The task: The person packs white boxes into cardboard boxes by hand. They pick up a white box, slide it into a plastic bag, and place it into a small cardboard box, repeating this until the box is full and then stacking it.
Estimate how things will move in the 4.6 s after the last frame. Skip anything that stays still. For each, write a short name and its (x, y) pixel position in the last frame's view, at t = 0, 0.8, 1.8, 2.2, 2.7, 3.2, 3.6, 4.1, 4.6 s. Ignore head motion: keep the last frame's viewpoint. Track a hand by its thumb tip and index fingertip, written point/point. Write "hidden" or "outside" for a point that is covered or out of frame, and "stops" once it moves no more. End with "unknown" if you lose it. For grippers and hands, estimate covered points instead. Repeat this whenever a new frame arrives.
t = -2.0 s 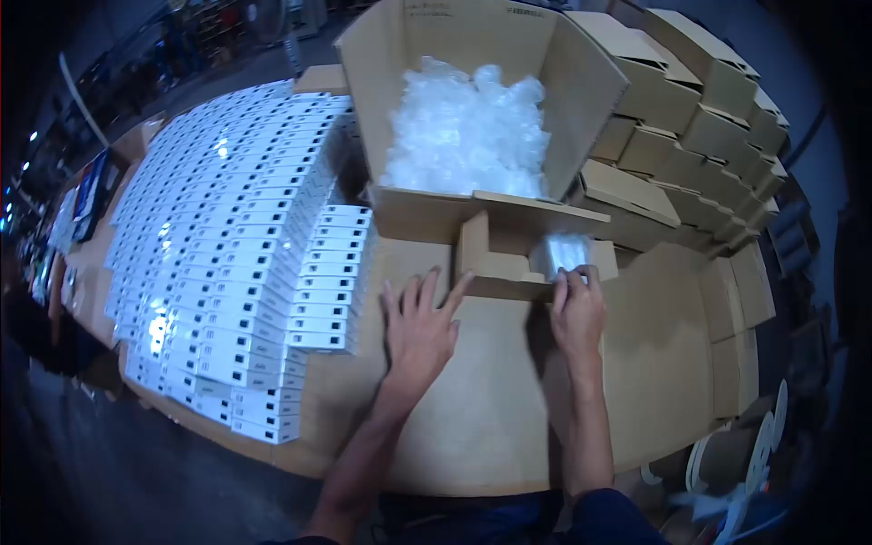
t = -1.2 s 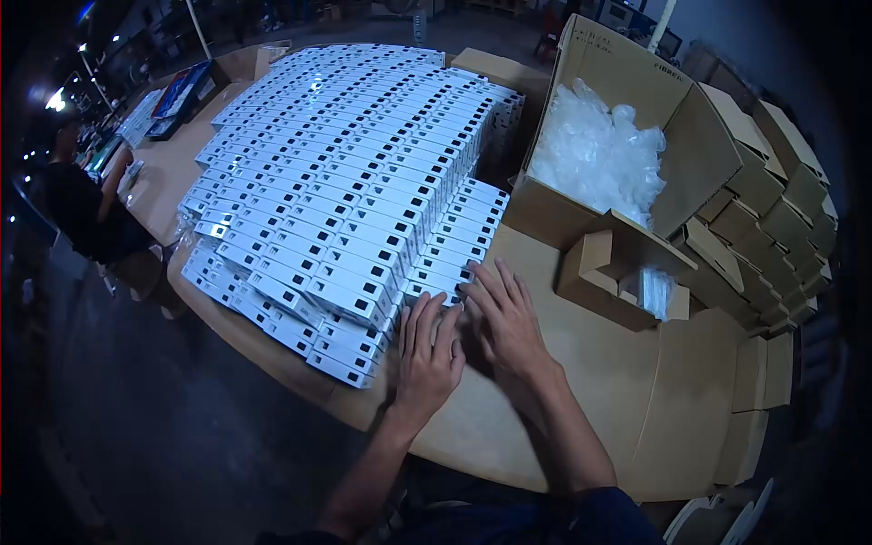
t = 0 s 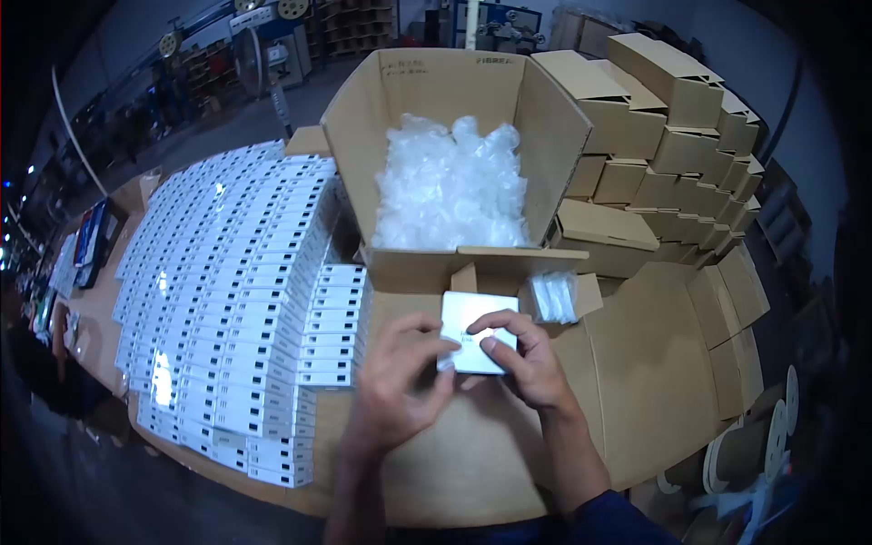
white box: (478, 332) (525, 184) (559, 302) (542, 373) (540, 400) (533, 409) (537, 412) (575, 382) (520, 404)
clear plastic bag: hidden (478, 126) (487, 299) (489, 418) (503, 426) (501, 432) (486, 425) (493, 431) (495, 443)
left hand: (449, 367)/(448, 347) (471, 119)/(466, 117) (439, 286)/(451, 291) (436, 408)/(451, 404) (489, 422)/(491, 409) (497, 432)/(499, 421) (490, 435)/(418, 380) (499, 454)/(475, 420) (502, 460)/(483, 428)
right hand: (484, 341)/(469, 331) (511, 203)/(509, 172) (521, 317)/(513, 317) (541, 400)/(530, 394) (519, 427)/(523, 419) (517, 430)/(517, 427) (518, 435)/(521, 432) (581, 397)/(603, 365) (547, 417)/(530, 416)

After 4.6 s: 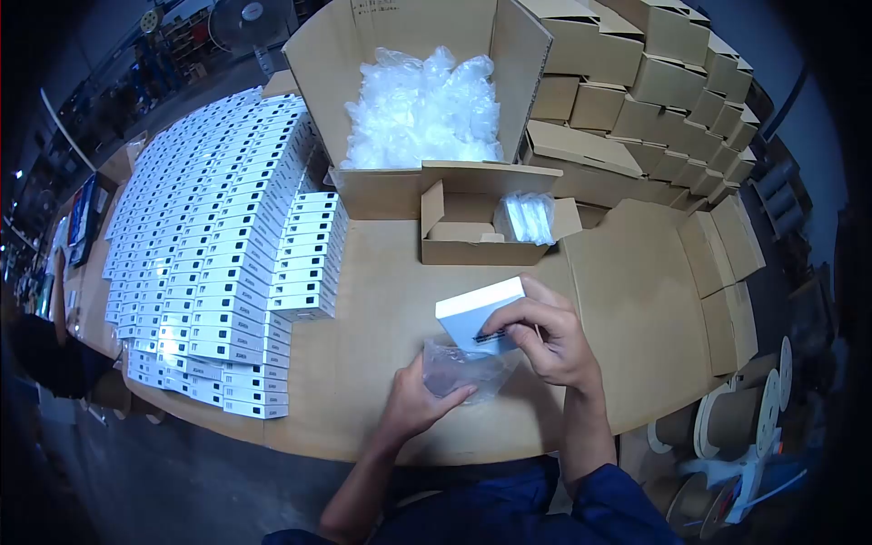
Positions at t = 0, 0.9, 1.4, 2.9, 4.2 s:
white box: (484, 317) (465, 338) (452, 336) (455, 352) (524, 251)
clear plastic bag: (466, 369) (465, 375) (454, 362) (453, 346) (521, 247)
left hand: (473, 388)/(453, 352) (439, 361)/(449, 347) (411, 344)/(431, 332) (416, 335)/(437, 334) (459, 287)/(454, 243)
right hand: (513, 332)/(491, 327) (502, 332)/(466, 321) (493, 340)/(490, 331) (468, 375)/(459, 354) (550, 275)/(560, 272)

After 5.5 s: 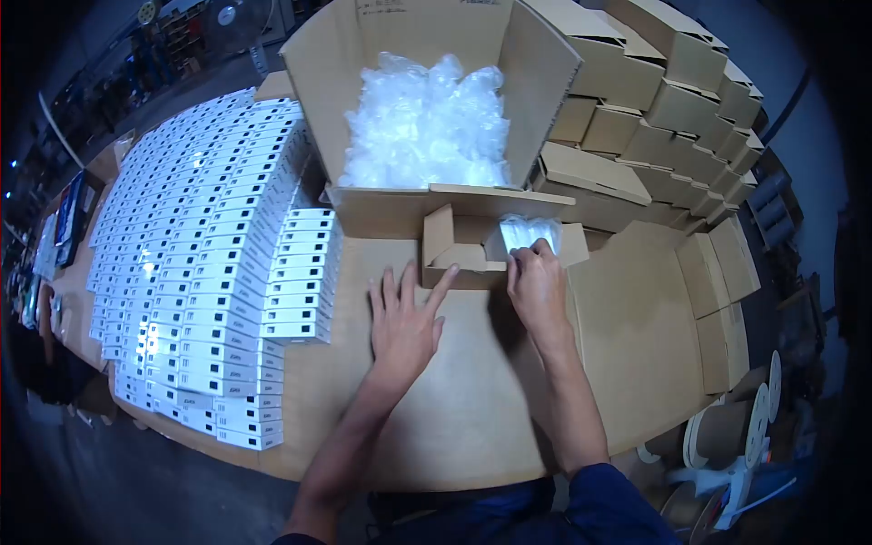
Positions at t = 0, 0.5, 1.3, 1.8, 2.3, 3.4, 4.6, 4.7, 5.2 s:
white box: (290, 334) (290, 334) (291, 353) (378, 323) (500, 113) (488, 98) (489, 386) (501, 388) (510, 392)
clear plastic bag: hidden hidden hidden hidden (459, 88) (433, 82) (442, 387) (449, 388) (482, 401)
left hand: (437, 319)/(452, 265) (398, 335)/(394, 313) (307, 372)/(298, 349) (385, 370)/(392, 354) (457, 89)/(452, 81) (424, 51)/(398, 48) (383, 351)/(393, 349) (400, 360)/(387, 346) (480, 386)/(473, 383)
right hand: (514, 259)/(516, 257) (481, 272)/(474, 261) (349, 336)/(309, 319) (398, 335)/(370, 315) (496, 130)/(482, 120) (471, 95)/(472, 108) (472, 408)/(472, 403) (481, 413)/(483, 408) (496, 417)/(499, 409)

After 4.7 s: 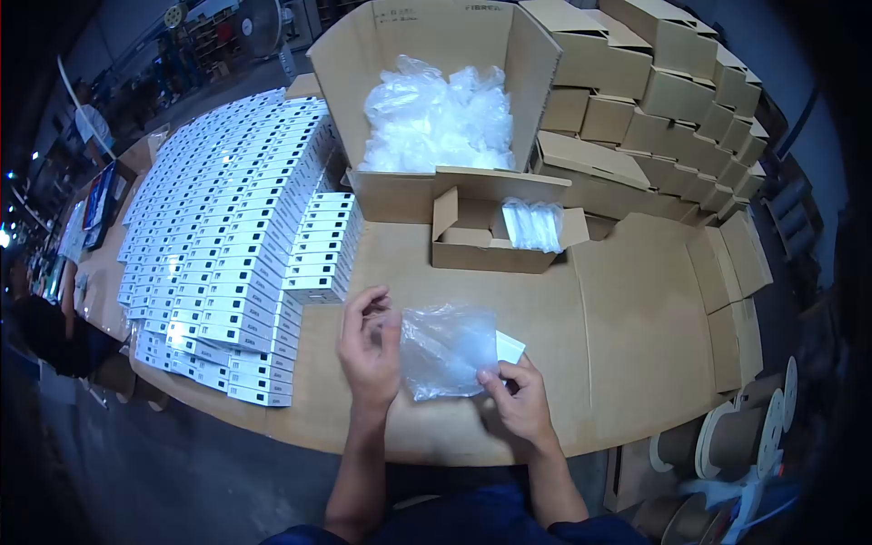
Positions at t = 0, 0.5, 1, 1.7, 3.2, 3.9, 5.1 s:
white box: (497, 356) (508, 362) (528, 358) (572, 325) (473, 335) (467, 349) (465, 358)
clear plastic bag: (447, 352) (475, 362) (476, 339) (486, 367) (474, 369) (465, 345) (458, 351)
left hand: (398, 311)/(388, 298) (471, 341)/(464, 337) (480, 367)/(461, 321) (490, 384)/(478, 353) (443, 348)/(458, 334) (420, 337)/(443, 319) (422, 333)/(443, 332)
right hand: (477, 377)/(479, 374) (492, 383)/(496, 378) (501, 374)/(504, 367) (578, 341)/(600, 317) (517, 345)/(522, 293) (505, 352)/(510, 332) (477, 372)/(478, 346)

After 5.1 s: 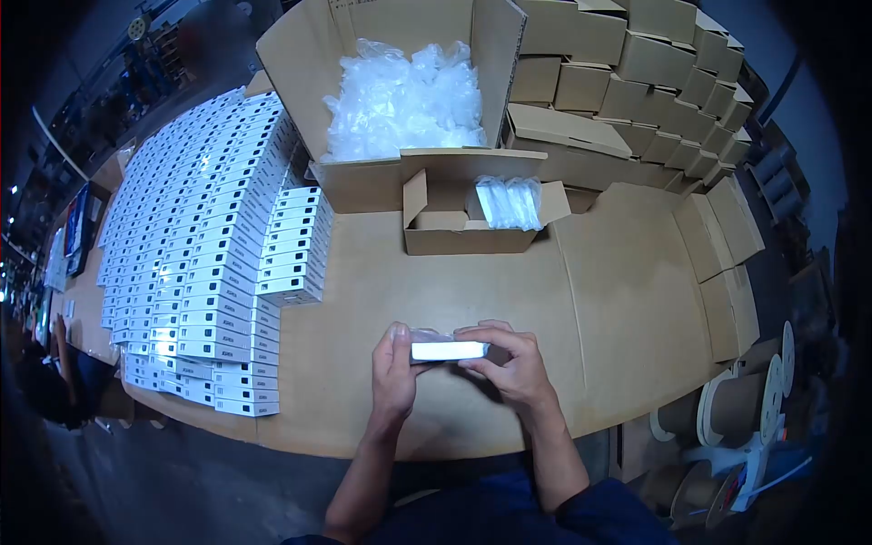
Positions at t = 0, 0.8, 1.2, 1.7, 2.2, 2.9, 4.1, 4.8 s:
white box: (448, 350) (458, 337) (549, 260) (506, 203) (476, 198) (468, 205) stops
clear plastic bag: (440, 343) (448, 337) (544, 253) (504, 196) (476, 191) (470, 200) stops
white box: (282, 289) (282, 289) (282, 289) (282, 289) (282, 289) (282, 289) (291, 312) (412, 99)
left hand: (400, 327)/(423, 324) (449, 347)/(453, 323) (474, 272)/(462, 222) (454, 275)/(467, 229) (447, 279)/(467, 233) (442, 276)/(465, 234) (300, 336)/(288, 311) (336, 98)/(329, 81)
right hand: (461, 364)/(459, 337) (486, 351)/(485, 335) (574, 285)/(584, 279) (525, 233)/(535, 231) (482, 211)/(490, 201) (478, 218)/(482, 210) (333, 293)/(300, 265) (409, 112)/(393, 110)

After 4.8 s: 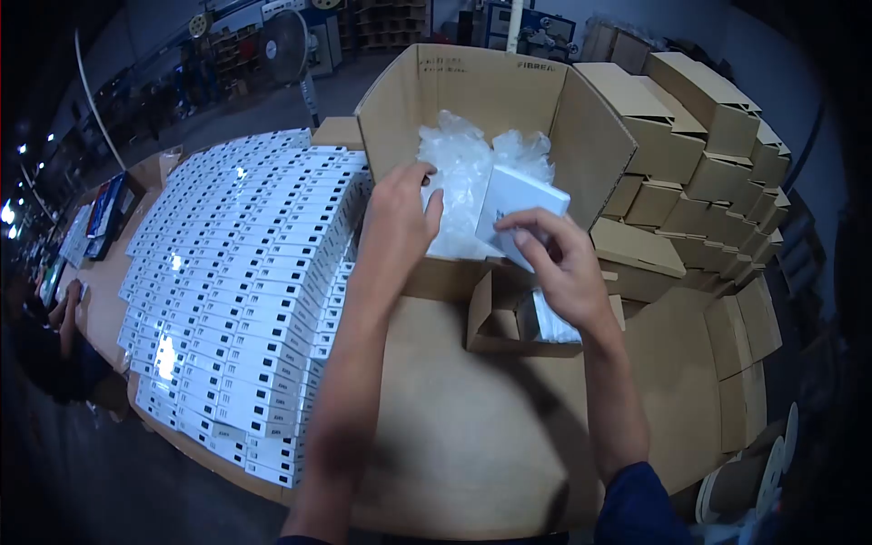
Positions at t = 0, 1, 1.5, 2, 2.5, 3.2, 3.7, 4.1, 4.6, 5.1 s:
white box: (519, 217) (546, 317) (542, 409) (538, 432) (540, 428) (569, 416) (571, 427) (526, 432) (489, 424) (486, 427)
clear plastic bag: hidden (517, 363) (496, 426) (496, 436) (504, 436) (492, 435) (502, 451) (500, 458) (481, 451) (484, 444)
left hand: (435, 191)/(430, 170) (434, 342)/(415, 301) (476, 420)/(465, 421) (471, 434)/(473, 422) (498, 431)/(501, 420) (501, 461)/(486, 427) (507, 471)/(494, 434) (507, 465)/(490, 427) (452, 431)/(468, 416) (441, 427)/(458, 404)
right hand: (521, 237)/(504, 231) (577, 314)/(548, 329) (517, 445)/(525, 416) (516, 448)/(512, 442) (515, 451)/(518, 442) (564, 434)/(561, 416) (575, 436)/(583, 426) (558, 438)/(530, 423) (530, 435)/(536, 398) (523, 433)/(525, 426)

